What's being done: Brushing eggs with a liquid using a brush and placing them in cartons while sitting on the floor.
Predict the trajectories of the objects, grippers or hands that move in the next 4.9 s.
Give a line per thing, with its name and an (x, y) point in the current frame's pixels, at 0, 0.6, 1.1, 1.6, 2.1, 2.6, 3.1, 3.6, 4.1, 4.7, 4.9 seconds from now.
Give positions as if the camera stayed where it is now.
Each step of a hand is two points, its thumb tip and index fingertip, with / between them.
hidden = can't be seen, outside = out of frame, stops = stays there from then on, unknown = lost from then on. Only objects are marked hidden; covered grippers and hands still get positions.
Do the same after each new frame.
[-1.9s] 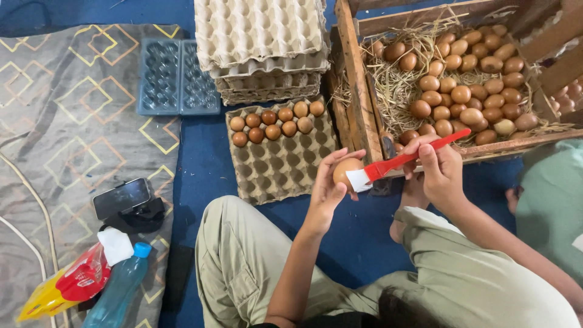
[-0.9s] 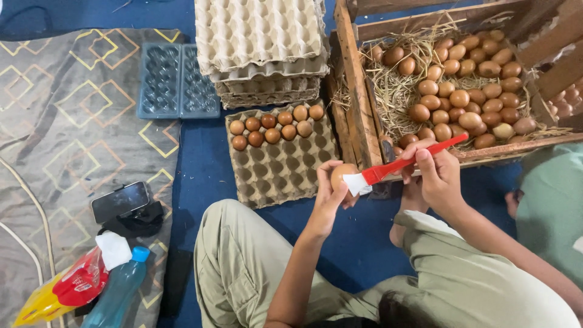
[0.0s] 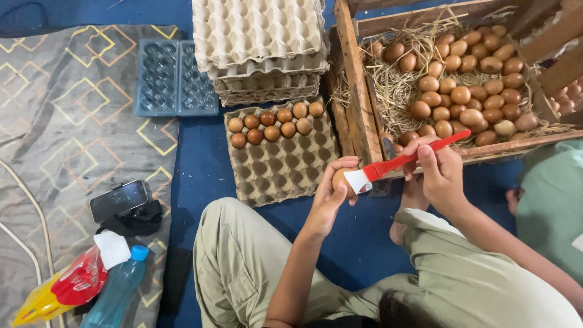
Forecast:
red brush with white bristles: (407, 158) (410, 154) (410, 154) (414, 154) (410, 155) (405, 156) (405, 156) (404, 156) (409, 155) (438, 142) (448, 140)
brown egg: (346, 180) (343, 174) (344, 173) (345, 177) (343, 177) (339, 180) (341, 173) (343, 170) (347, 174) (322, 159) (309, 127)
left hand: (341, 182)/(353, 161) (348, 184)/(341, 159) (340, 178)/(341, 152) (356, 186)/(354, 157) (352, 188)/(350, 160) (347, 186)/(335, 165) (340, 177)/(349, 154) (332, 169)/(350, 155) (331, 164)/(354, 157) (335, 163)/(329, 142) (324, 132)/(310, 115)
right hand: (427, 145)/(407, 154) (427, 140)/(407, 149) (425, 140)/(406, 150) (429, 141)/(410, 151) (424, 141)/(407, 152) (419, 143)/(401, 152) (419, 144)/(401, 153) (415, 145)/(398, 153) (419, 143)/(401, 152) (453, 137)/(435, 140) (465, 135)/(447, 135)

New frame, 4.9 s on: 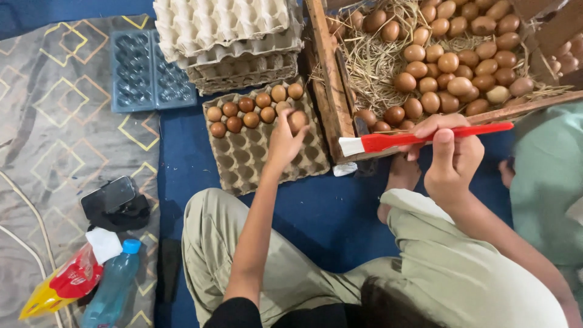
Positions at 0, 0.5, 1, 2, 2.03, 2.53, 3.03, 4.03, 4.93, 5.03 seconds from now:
red brush with white bristles: (425, 137) (436, 131) (458, 126) hidden hidden hidden hidden hidden (307, 111) (306, 115)
brown egg: hidden hidden hidden (363, 87) (363, 87) hidden hidden hidden (281, 146) (280, 149)
black smartphone: (169, 267) (169, 267) (164, 265) (157, 261) (157, 260) (158, 215) (155, 218) (166, 208) (156, 226) (156, 226)
left hand: (308, 127)/(293, 110) (300, 102)/(298, 100) (184, 186)/(178, 172) (174, 268)/(154, 253) (174, 264)/(153, 249) (178, 225)/(145, 208) (178, 277)/(163, 270) (186, 203)/(147, 197) (295, 160)/(278, 127) (295, 162)/(277, 129)
right hand: (443, 131)/(426, 131) (459, 125)/(437, 127) (490, 117)/(467, 119) (366, 92)/(373, 91) (365, 92)/(372, 92) (363, 95)/(364, 93) (361, 90)/(357, 89) unknown

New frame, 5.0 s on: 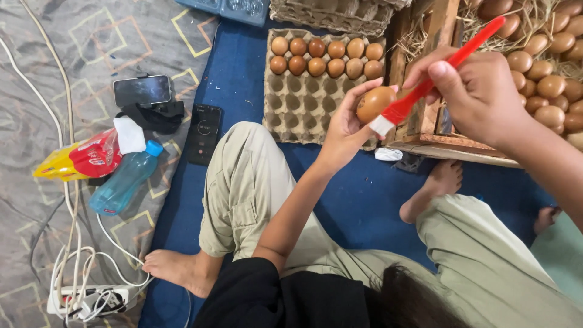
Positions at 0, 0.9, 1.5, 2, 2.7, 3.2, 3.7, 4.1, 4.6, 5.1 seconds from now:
red brush with white bristles: (437, 75) (446, 68) (453, 70) (463, 69) (442, 104) (468, 89) (474, 83) (480, 122) (482, 137) (486, 139)
brown egg: (375, 104) (375, 115) (381, 122) (376, 124) (377, 118) (376, 121) (374, 125) (381, 123) (384, 125) (390, 131)
left hand: (384, 124)/(378, 81) (383, 131)/(375, 98) (378, 131)/(378, 82) (378, 136)/(379, 105) (363, 120)/(381, 94) (374, 133)/(375, 102) (378, 136)/(382, 103) (372, 129)/(388, 100) (386, 140)/(384, 103) (385, 138)/(398, 105)
right hand: (433, 63)/(416, 88) (452, 51)/(433, 78) (464, 50)/(436, 79) (473, 48)/(446, 79) (438, 98)/(430, 104) (465, 83)/(455, 87) (478, 66)/(451, 85) (499, 110)/(460, 120) (504, 125)/(467, 130) (509, 129)/(469, 135)

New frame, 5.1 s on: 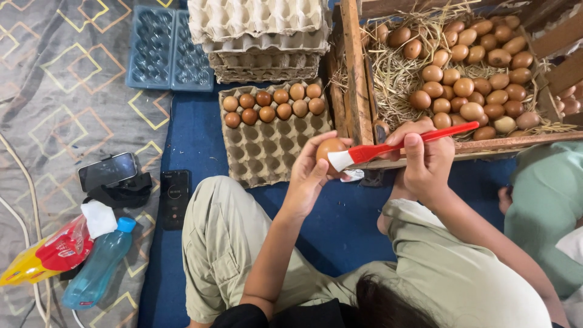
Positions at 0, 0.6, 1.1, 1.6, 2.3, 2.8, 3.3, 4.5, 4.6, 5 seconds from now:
brown egg: (332, 154) (331, 157) (334, 159) (342, 158) (336, 159) (340, 166) (346, 163) (341, 162) (341, 162) (343, 166)
left hand: (328, 161)/(334, 131) (327, 160)/(335, 139) (335, 164)/(330, 143) (322, 159)/(343, 133) (324, 161)/(326, 142) (356, 190)/(331, 149) (351, 179)/(347, 136) (355, 176)/(348, 143) (355, 176)/(350, 143) (340, 174)/(350, 147)

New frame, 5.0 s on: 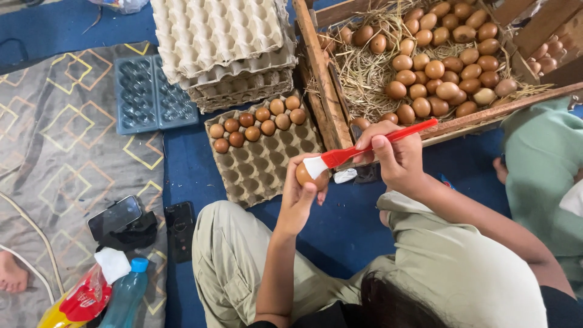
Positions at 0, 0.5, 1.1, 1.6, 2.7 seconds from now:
brown egg: (312, 175) (305, 164) (305, 164) (300, 173) (305, 165)
left hand: (308, 183)/(318, 155) (308, 177)/(305, 146) (305, 175)/(304, 147) (320, 182)/(299, 152) (307, 178)/(303, 142)

